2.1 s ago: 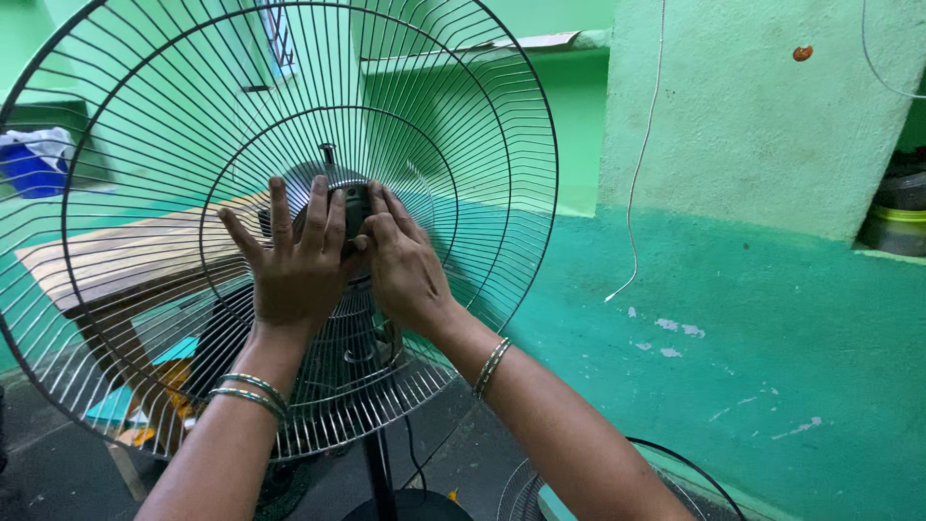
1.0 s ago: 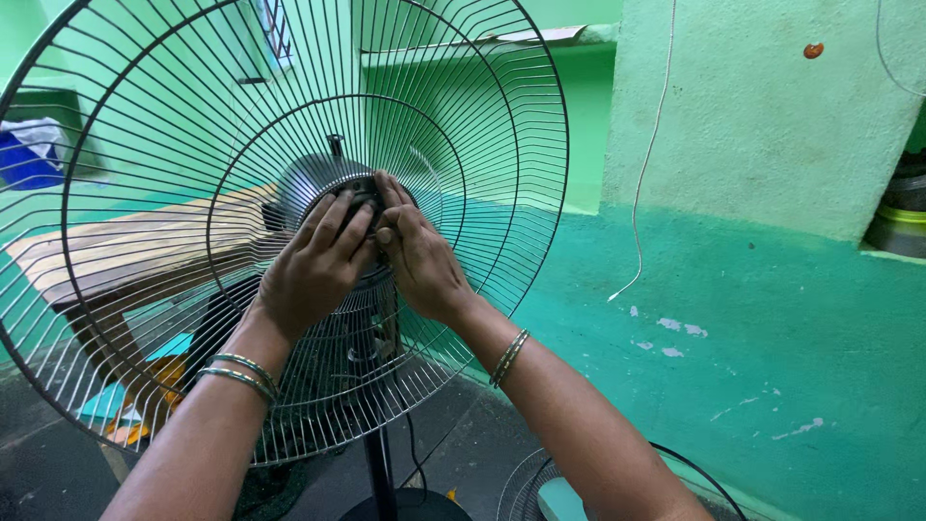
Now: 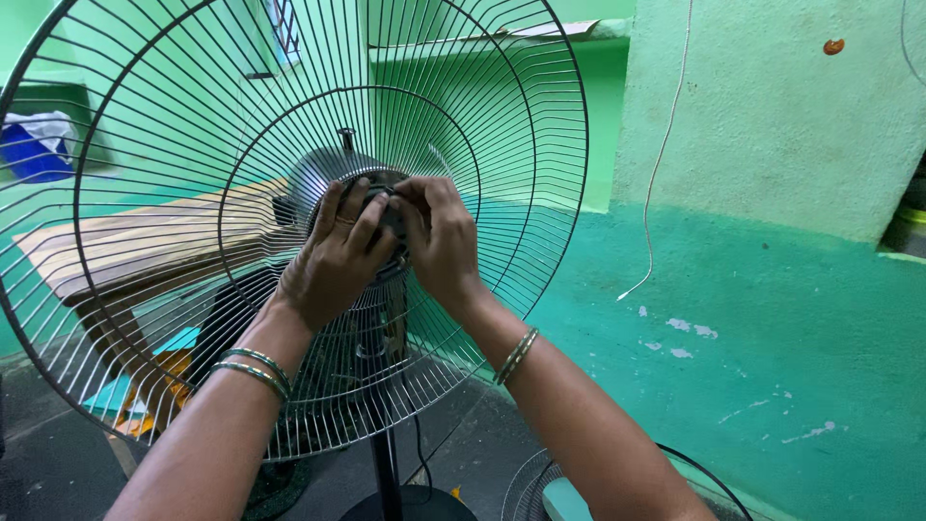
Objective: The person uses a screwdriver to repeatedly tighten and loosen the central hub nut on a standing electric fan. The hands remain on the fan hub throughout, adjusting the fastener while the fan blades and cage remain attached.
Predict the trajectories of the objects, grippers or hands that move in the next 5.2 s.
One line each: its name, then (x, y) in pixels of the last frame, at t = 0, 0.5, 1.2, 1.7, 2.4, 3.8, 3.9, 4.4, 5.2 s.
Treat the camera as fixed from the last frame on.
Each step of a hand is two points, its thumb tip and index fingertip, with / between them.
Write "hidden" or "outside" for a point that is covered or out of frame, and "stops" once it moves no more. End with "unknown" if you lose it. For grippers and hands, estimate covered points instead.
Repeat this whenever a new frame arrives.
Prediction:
right hand: (400, 201)/(405, 192) (396, 190)/(400, 180) (397, 221)/(389, 197) (397, 222)/(387, 198) (397, 214)/(396, 202) (400, 209)/(394, 198) (402, 205)/(397, 195) (405, 198)/(401, 196) (390, 222)/(387, 211)

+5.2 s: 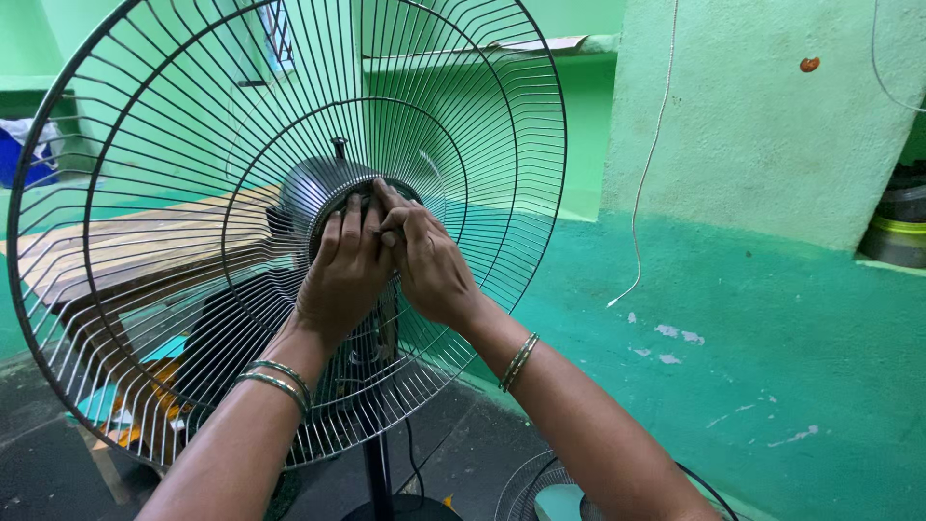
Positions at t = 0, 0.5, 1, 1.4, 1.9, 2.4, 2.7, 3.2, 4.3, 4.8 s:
small metal screw: (395, 209) (392, 214) (385, 219) (387, 218) (391, 190) hidden hidden hidden hidden hidden
left hand: (389, 244)/(380, 214) (400, 252)/(390, 220) (390, 247)/(394, 214) (393, 244)/(391, 219) (390, 243)/(377, 235) (388, 248)/(385, 221) (391, 249)/(390, 212) (385, 245)/(392, 215) (383, 247)/(381, 215) (382, 245)/(380, 216)
right hand: (393, 230)/(390, 220) (404, 218)/(401, 212) (397, 218)/(395, 214) (399, 218)/(395, 211) (400, 199)/(401, 194) (385, 190)/(389, 186) (377, 190)/(384, 183) (377, 197)/(371, 187) (365, 189)/(371, 183) (366, 189)/(375, 184)

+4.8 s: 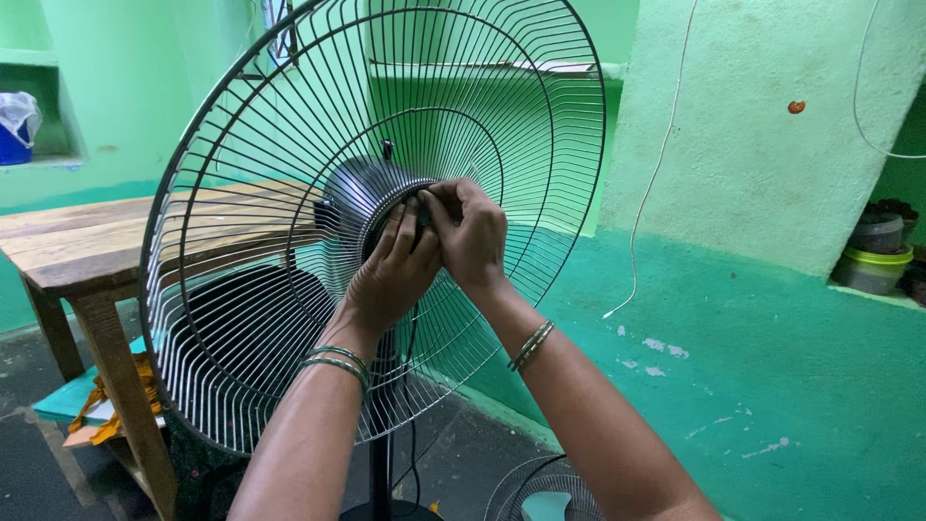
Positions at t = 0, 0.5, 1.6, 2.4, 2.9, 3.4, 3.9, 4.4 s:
left hand: (432, 247)/(433, 220) (434, 248)/(434, 218) (404, 209)/(419, 166) (401, 199)/(414, 164) (419, 217)/(405, 159) (437, 265)/(426, 219) (424, 245)/(426, 221) (425, 238)/(416, 212)
right hand: (428, 195)/(435, 190) (431, 204)/(432, 195) (439, 212)/(449, 209) (443, 196)/(450, 193) (439, 195)/(445, 190) (434, 195)/(441, 189) (447, 191)/(451, 185) (440, 234)/(445, 217)

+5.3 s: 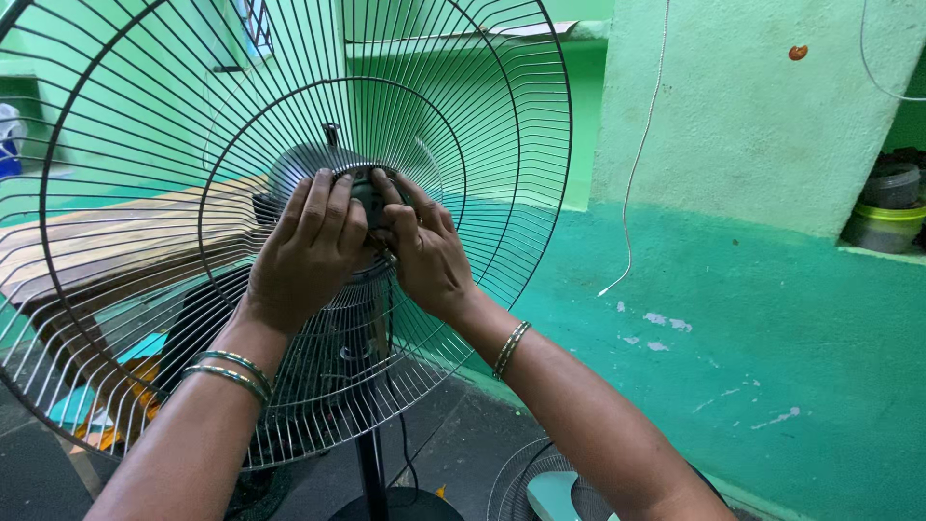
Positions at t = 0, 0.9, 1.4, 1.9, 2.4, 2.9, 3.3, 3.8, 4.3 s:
left hand: (376, 237)/(353, 199) (357, 223)/(355, 205) stops
right hand: (386, 228)/(387, 208) (380, 192)/(377, 178) (377, 187)/(376, 173) (373, 187)/(374, 175) (368, 185)/(369, 172) (360, 191)/(359, 177) (363, 188)/(363, 179) (362, 183)/(367, 176) (362, 179)/(367, 175)

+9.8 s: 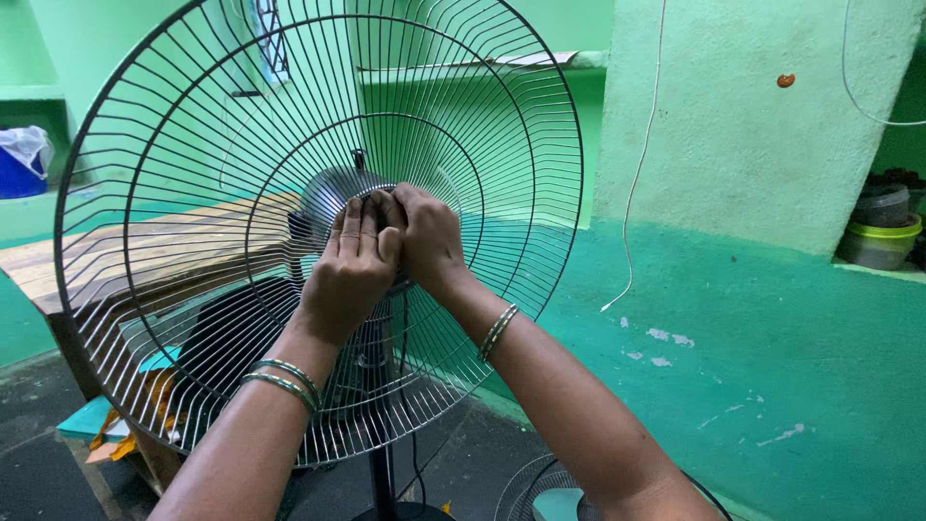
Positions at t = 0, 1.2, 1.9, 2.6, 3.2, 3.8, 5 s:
left hand: (387, 231)/(377, 221) (383, 232)/(375, 224) (385, 234)/(373, 233) (378, 240)/(384, 205) (384, 258)/(384, 206) (399, 254)/(378, 206) (393, 246)/(379, 206)
right hand: (384, 195)/(394, 211) (388, 202)/(390, 194) (391, 207)/(393, 197) (424, 258)/(422, 238) (430, 245)/(420, 237) (413, 233)/(405, 224) (405, 244)/(405, 235)

